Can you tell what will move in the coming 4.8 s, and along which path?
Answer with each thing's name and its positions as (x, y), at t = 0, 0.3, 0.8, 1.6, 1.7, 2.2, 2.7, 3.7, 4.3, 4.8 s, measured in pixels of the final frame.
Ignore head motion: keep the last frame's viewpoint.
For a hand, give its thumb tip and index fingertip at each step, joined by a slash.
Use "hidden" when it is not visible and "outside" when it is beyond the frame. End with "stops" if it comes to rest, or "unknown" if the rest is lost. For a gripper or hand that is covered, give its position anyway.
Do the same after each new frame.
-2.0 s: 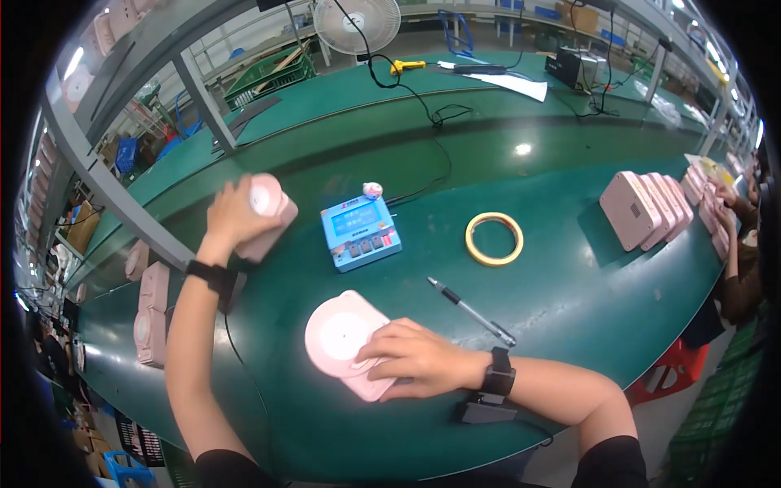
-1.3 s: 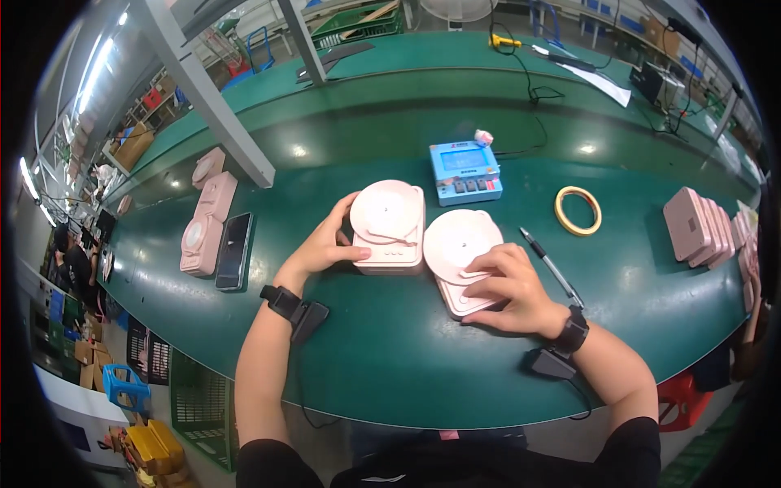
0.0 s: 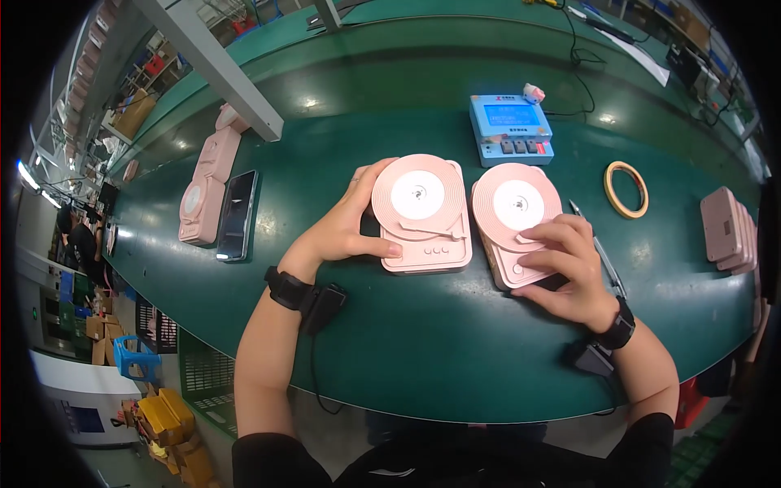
left hand: (400, 256)/(396, 161) (398, 255)/(395, 158) (382, 215)/(386, 153) (394, 182)/(399, 165) (393, 180)/(399, 165) (389, 179)/(397, 166) (387, 183)/(395, 167) (381, 193)/(385, 167) stops

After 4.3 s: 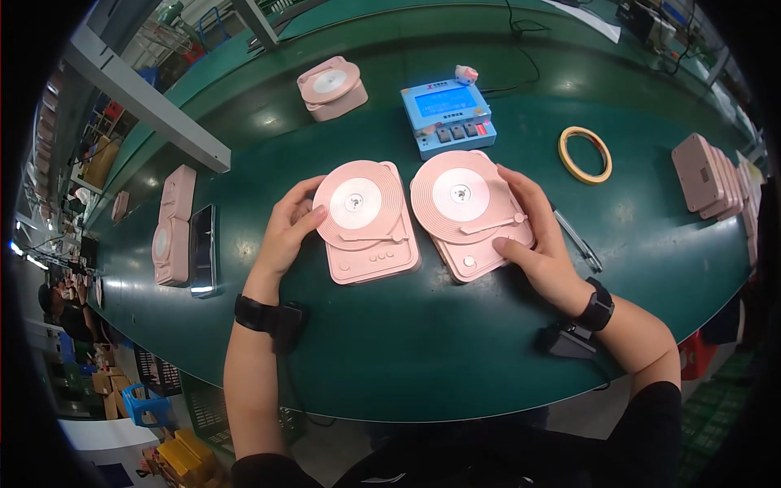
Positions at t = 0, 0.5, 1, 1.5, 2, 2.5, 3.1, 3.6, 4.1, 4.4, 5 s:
pink record-player-shaped speaker: (469, 213) (465, 212) (465, 214) (456, 211) (464, 208) (465, 210) (499, 184) (684, 159) (685, 170) (679, 152) (680, 157)
pink record-player-shaped speaker: (365, 221) (364, 220) (367, 221) (367, 221) (367, 221) (367, 221) (367, 221) (367, 221) (367, 221) (367, 221) (475, 237)
pink record-player-shaped speaker: (332, 89) (332, 89) (332, 89) (398, 55) (285, 187) (293, 198) (323, 215) (389, 231) (382, 232) stops
left hand: (324, 207)/(327, 179) (326, 208)/(328, 179) (330, 130)/(331, 83) (370, 69)/(405, 32) (289, 196)/(260, 152) (279, 232)/(272, 158) (308, 257)/(301, 168) (368, 272)/(353, 172) (365, 271)/(353, 171) (353, 271)/(349, 167) (361, 286)/(362, 171)
right hand: (502, 246)/(501, 171) (485, 282)/(478, 257) (478, 269)/(480, 264) (470, 269)/(475, 264) (475, 281)/(480, 264) (476, 279)/(475, 259) (511, 251)/(528, 217) (691, 173)/(694, 159) (705, 190)/(708, 181) (694, 183)/(701, 173) (492, 303)/(481, 208)

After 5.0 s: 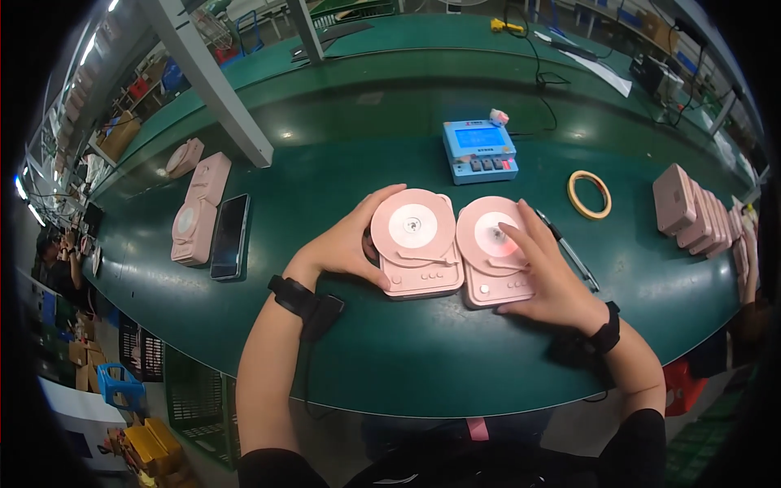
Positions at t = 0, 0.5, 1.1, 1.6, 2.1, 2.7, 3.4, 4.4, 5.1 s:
left hand: (389, 286)/(402, 187) (378, 252)/(390, 195) (380, 233)/(386, 196) (387, 220)/(394, 195) (389, 218)/(395, 194) (379, 222)/(386, 195) stops
right hand: (502, 312)/(502, 227) (508, 304)/(506, 231) (509, 306)/(507, 234) (511, 303)/(514, 233) (511, 305)/(517, 232) (510, 305)/(515, 227) (523, 282)/(523, 211) (525, 272)/(524, 210) (523, 273)/(531, 204)

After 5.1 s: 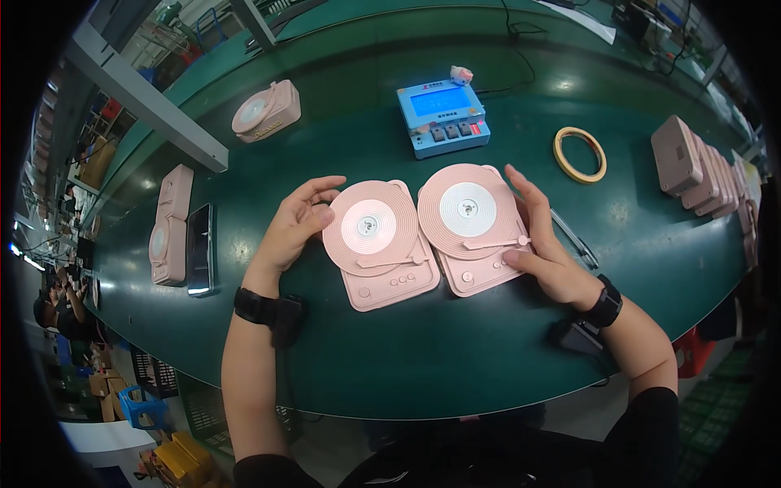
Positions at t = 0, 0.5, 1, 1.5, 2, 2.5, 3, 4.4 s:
pink record-player-shaped speaker: (473, 228) (476, 229) (481, 214) (489, 198) (460, 321) (256, 331) (284, 307) (154, 280)
pink record-player-shaped speaker: (266, 111) (266, 111) (266, 111) (266, 111) (266, 111) (266, 111) (400, 73) outside
right hand: (507, 257)/(512, 173) (493, 290)/(506, 177) (500, 290)/(520, 172) (514, 274)/(532, 173) (498, 419)/(471, 368) (426, 70)/(424, 42) (461, 72)/(424, 29) (538, 375)/(569, 392)

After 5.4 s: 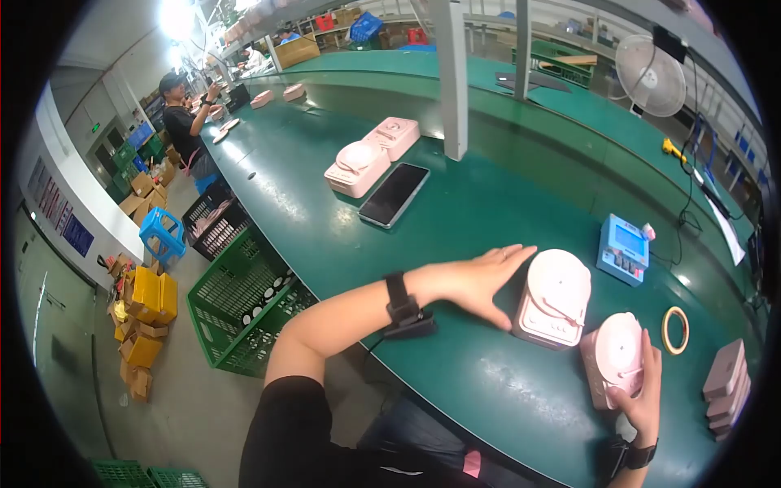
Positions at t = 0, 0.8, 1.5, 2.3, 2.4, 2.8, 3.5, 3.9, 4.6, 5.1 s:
pink record-player-shaped speaker: (554, 298) (557, 297) (560, 295) (561, 295) (564, 295) (563, 298) (557, 297) (565, 288) (573, 281) (719, 330)
pink record-player-shaped speaker: (614, 359) (612, 348) (611, 345) (624, 335) stops
left hand: (504, 320)/(528, 247) (528, 320)/(556, 249) (541, 328)/(544, 252) (549, 327)/(549, 249) (552, 325)/(550, 245) (553, 326)/(555, 247) (518, 343)/(560, 240) (545, 330)/(552, 223) (544, 261)/(544, 223) (533, 241)/(540, 231)
right hand: (609, 394)/(645, 336) (599, 394)/(623, 359) (587, 396)/(613, 359) (596, 386)/(638, 337) (601, 382)/(642, 336) (610, 383)/(647, 342) (606, 384)/(642, 339) (564, 376)/(593, 322) (597, 321)/(609, 284) (723, 359)/(742, 343)

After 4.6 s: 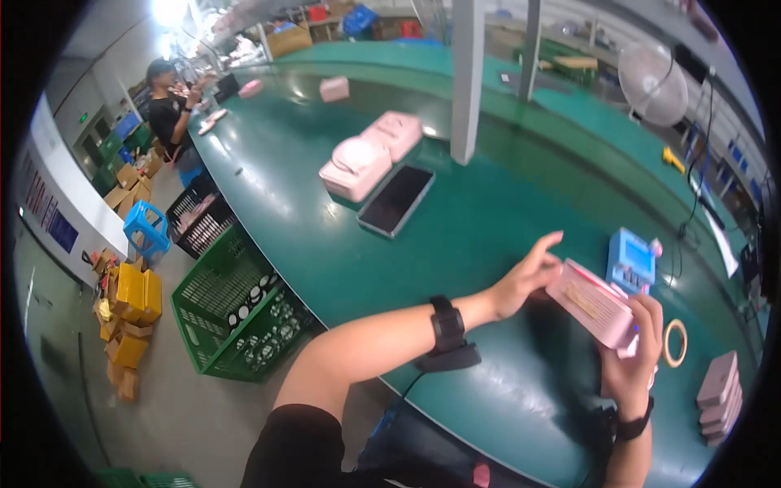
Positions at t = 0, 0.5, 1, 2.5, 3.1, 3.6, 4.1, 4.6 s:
pink record-player-shaped speaker: (592, 303) (716, 347) (703, 363) (714, 398) (716, 396) stops
left hand: (562, 279)/(559, 236) (549, 257)/(553, 243) (539, 282)/(541, 260) (531, 317)/(545, 290) (558, 325)/(567, 301) (554, 317)/(559, 297) (550, 307)/(553, 291) (553, 315)/(557, 298)
right hand: (611, 341)/(627, 307) (718, 374)/(736, 360) (702, 380)/(716, 375) (713, 412)/(715, 418) unknown

